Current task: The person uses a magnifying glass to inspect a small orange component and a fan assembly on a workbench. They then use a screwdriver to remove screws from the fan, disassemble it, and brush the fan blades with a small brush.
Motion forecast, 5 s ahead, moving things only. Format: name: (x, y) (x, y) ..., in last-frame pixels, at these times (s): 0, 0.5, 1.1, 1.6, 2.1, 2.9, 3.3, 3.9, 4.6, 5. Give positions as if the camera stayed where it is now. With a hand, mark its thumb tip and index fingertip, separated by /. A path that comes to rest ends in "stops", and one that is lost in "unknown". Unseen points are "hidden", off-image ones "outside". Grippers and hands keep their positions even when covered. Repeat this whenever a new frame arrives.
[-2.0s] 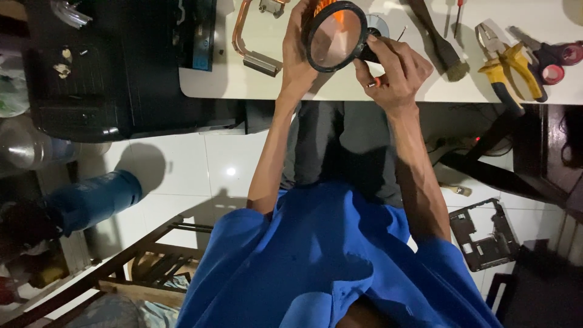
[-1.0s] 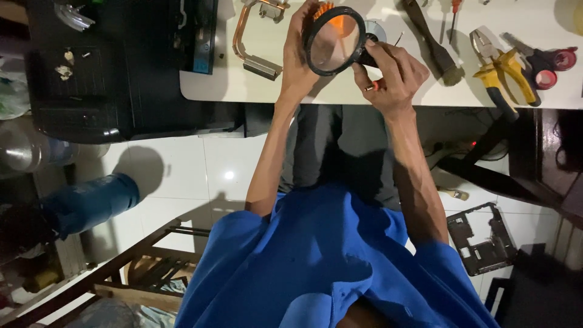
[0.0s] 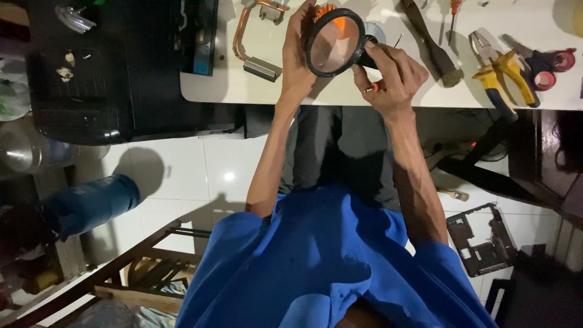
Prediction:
black magnifying glass: (336, 43) (379, 27) (533, 1) (518, 16) (548, 31) stops
orange screwdriver bit holder: (329, 16) (326, 23) (326, 28) (332, 33) (332, 36) (332, 35) (328, 28) (333, 31) stops
small red screwdriver handle: (374, 87) (402, 79) hidden hidden hidden (403, 64) (404, 64) (405, 63) (404, 67) hidden
left hand: (325, 43)/(312, 4) (332, 37)/(316, 3) (334, 42)/(319, 5) (338, 46)/(334, 16) (341, 51)/(334, 21) (340, 49)/(331, 20) (337, 39)/(317, 9) (330, 31)/(327, 22) (336, 27)/(336, 25) (408, 91)/(413, 78)
right hand: (353, 67)/(367, 47) (392, 50)/(406, 33) (548, 11)/(550, 26) (507, 14)/(526, 12) (427, 41)/(403, 48) (384, 51)/(402, 70) (386, 51)/(408, 73) (388, 51)/(406, 73) (391, 53)/(408, 73) (396, 56)/(408, 74)

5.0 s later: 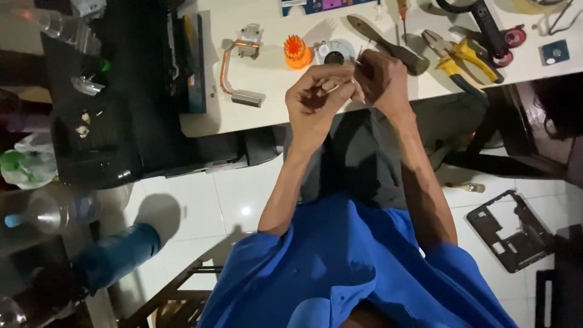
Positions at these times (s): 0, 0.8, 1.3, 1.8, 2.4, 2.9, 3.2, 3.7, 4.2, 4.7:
left hand: (350, 86)/(351, 74) (365, 93)/(357, 68) (376, 89)/(366, 67) (379, 83)/(377, 76) (375, 76)/(370, 58) (360, 81)/(355, 71) (343, 95)/(337, 92) (306, 87)/(296, 79) (286, 49)/(288, 46) (291, 48)/(294, 46)
right hand: (356, 64)/(370, 77) (366, 72)/(370, 75) (352, 72)/(370, 78) (361, 70)/(370, 80) (359, 69)/(366, 78) (362, 73)/(363, 76) (350, 63)/(365, 78) (352, 62)/(369, 75) (349, 60)/(369, 75) (348, 60)/(368, 74)

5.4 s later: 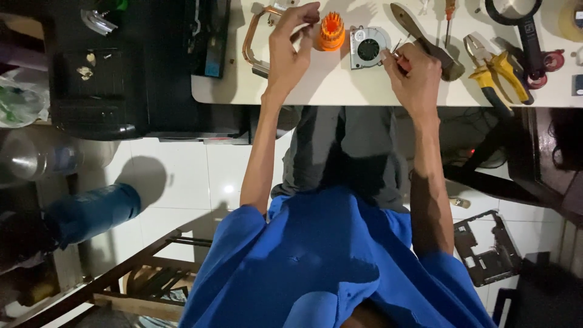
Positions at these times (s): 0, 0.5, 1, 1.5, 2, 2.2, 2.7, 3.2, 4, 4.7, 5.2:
small red screwdriver handle: (403, 64) (403, 64) (403, 63) (402, 64) (402, 63) (403, 62) (403, 63) (403, 63) (402, 64) (408, 61) (413, 40)
left hand: (310, 31)/(317, 7) (343, 42)/(326, 15) (336, 39)/(326, 20) (340, 42)/(327, 19) (344, 44)/(324, 23) (345, 45)/(323, 27) (338, 41)/(325, 18) (330, 37)/(325, 16) (331, 42)/(322, 15) (341, 48)/(334, 20) (342, 51)/(331, 22)
right hand: (386, 52)/(406, 72) (386, 51)/(405, 71) (387, 51)/(404, 71) (385, 52)/(402, 70) (384, 51)/(401, 70) (384, 51)/(402, 70) (385, 52)/(403, 71) (386, 52)/(403, 70) (385, 54)/(402, 72) (387, 54)/(396, 58) (415, 52)/(406, 39)

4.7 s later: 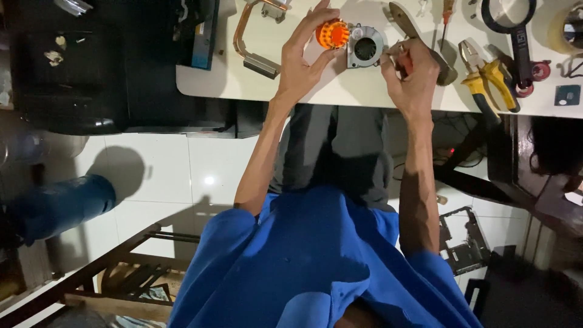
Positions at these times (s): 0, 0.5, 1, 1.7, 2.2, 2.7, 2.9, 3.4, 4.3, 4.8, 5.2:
orange screwdriver bit holder: (333, 34) (333, 35) (331, 33) (332, 35) (273, 46) (94, 78) (88, 71) (70, 64) stops
small red screwdriver handle: (406, 63) (413, 42) (381, 48) hidden hidden hidden hidden hidden hidden hidden hidden
silver laptop cooling fan: (365, 46) (365, 46) (365, 46) (365, 46) (365, 46) (365, 46) (365, 46) (365, 46) (346, 41) (351, 42) (341, 48)
amber-handled screwdriver: (447, 14) (447, 14) (447, 14) (447, 14) (447, 14) (447, 14) (447, 14) (447, 14) (447, 14) outside outside
left hand: (339, 45)/(334, 15) (341, 49)/(332, 18) (337, 46)/(331, 16) (331, 45)/(330, 18) (286, 53)/(269, 32) (46, 86)/(3, 104) (70, 67)/(7, 73) (92, 95)/(28, 116) (355, 62)/(339, 9) (370, 58)/(356, 19) (354, 46)/(343, 15)
right hand: (385, 55)/(394, 59) (415, 55)/(406, 41) (391, 54)/(398, 36) (355, 60)/(371, 28) (383, 68)/(388, 47) (388, 60)/(391, 46) (393, 57)/(395, 49) (426, 72)/(420, 52) (447, 49)/(443, 44) (451, 16)/(449, 20) (436, 10)/(436, 6)

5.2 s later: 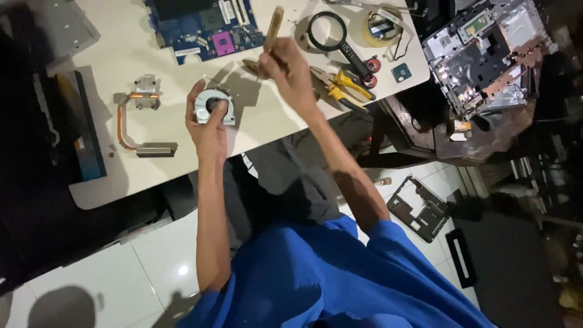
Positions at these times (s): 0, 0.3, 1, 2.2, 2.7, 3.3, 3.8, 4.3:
amber-handled screwdriver: (272, 33) (275, 70) (270, 83) (260, 101) (261, 101) (262, 100) (263, 95) (263, 90)
left hand: (224, 102)/(203, 83) (218, 100)/(214, 90) (193, 111)/(212, 90) (184, 106)/(195, 100) (183, 106)/(200, 98) (182, 105)/(199, 97) (180, 103)/(202, 88) (185, 105)/(189, 101)
right hand: (265, 57)/(266, 53) (257, 72)/(251, 78) (250, 86)/(252, 81) (227, 96)/(237, 96) (228, 96)/(237, 94) (228, 94)/(238, 94) (233, 90)/(242, 91) (234, 85)/(244, 85)

